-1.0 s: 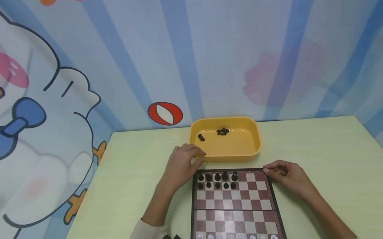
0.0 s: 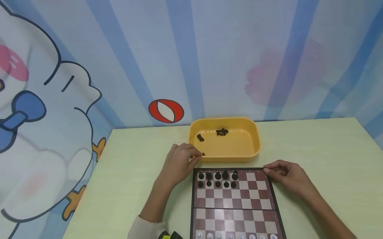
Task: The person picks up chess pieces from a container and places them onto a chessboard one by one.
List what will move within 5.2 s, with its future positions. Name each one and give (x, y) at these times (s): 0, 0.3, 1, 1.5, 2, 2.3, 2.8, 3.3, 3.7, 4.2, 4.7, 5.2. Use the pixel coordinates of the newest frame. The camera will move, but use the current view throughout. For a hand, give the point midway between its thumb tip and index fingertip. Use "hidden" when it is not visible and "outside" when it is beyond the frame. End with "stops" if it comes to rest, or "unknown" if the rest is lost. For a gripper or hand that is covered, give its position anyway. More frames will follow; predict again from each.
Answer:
left hand: (201, 154) (200, 155) (196, 144) (187, 153) (186, 158) stops
right hand: (258, 165) (258, 165) (258, 165) (258, 165) (259, 160) (250, 137) (220, 133) (219, 136) (217, 132) stops

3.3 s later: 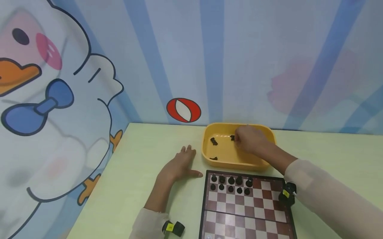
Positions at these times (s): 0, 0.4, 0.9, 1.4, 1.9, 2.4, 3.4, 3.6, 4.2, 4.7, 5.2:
black chess pawn: hidden hidden hidden hidden hidden hidden (246, 139) (248, 138) (254, 150) (261, 160) (262, 173)
right hand: (234, 140) (233, 136) (233, 136) (231, 138) (231, 136) (232, 136) (241, 137) (244, 136) (249, 148) (257, 158) (257, 171)

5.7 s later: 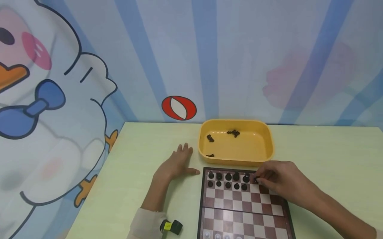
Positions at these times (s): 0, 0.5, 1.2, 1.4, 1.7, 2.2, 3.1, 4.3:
black chess pawn: (256, 179) (255, 186) stops
right hand: (252, 175) (250, 181) (249, 183) (249, 184) (249, 185) (249, 183) (246, 161) (226, 129)

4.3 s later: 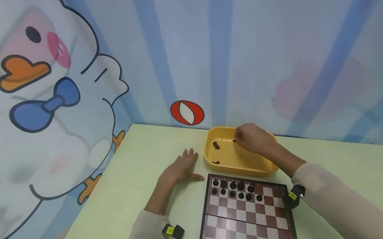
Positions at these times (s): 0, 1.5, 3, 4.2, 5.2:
black chess bishop: hidden hidden (244, 141) (260, 153) (259, 172)
right hand: (232, 137) (232, 140) (239, 138) (256, 152) (257, 170)

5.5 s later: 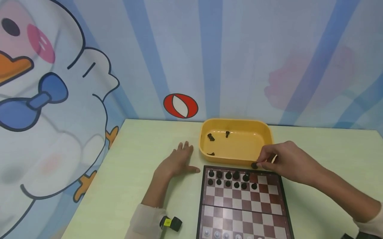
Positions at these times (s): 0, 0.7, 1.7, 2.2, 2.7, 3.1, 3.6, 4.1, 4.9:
black chess bishop: (255, 165) (255, 175) (254, 178) stops
right hand: (253, 163) (252, 170) (250, 173) (250, 174) (249, 175) (250, 174) (248, 172) (245, 158) (232, 141)

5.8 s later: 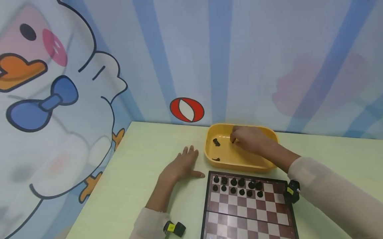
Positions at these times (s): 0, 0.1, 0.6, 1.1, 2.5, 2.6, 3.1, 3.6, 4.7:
black chess pawn: (233, 141) (233, 141) (232, 140) (232, 141) (240, 145) (241, 145) (253, 148) (262, 155) (271, 177)
right hand: (229, 141) (229, 141) (229, 140) (230, 139) (237, 143) (239, 143) (251, 148) (260, 154) (268, 173)

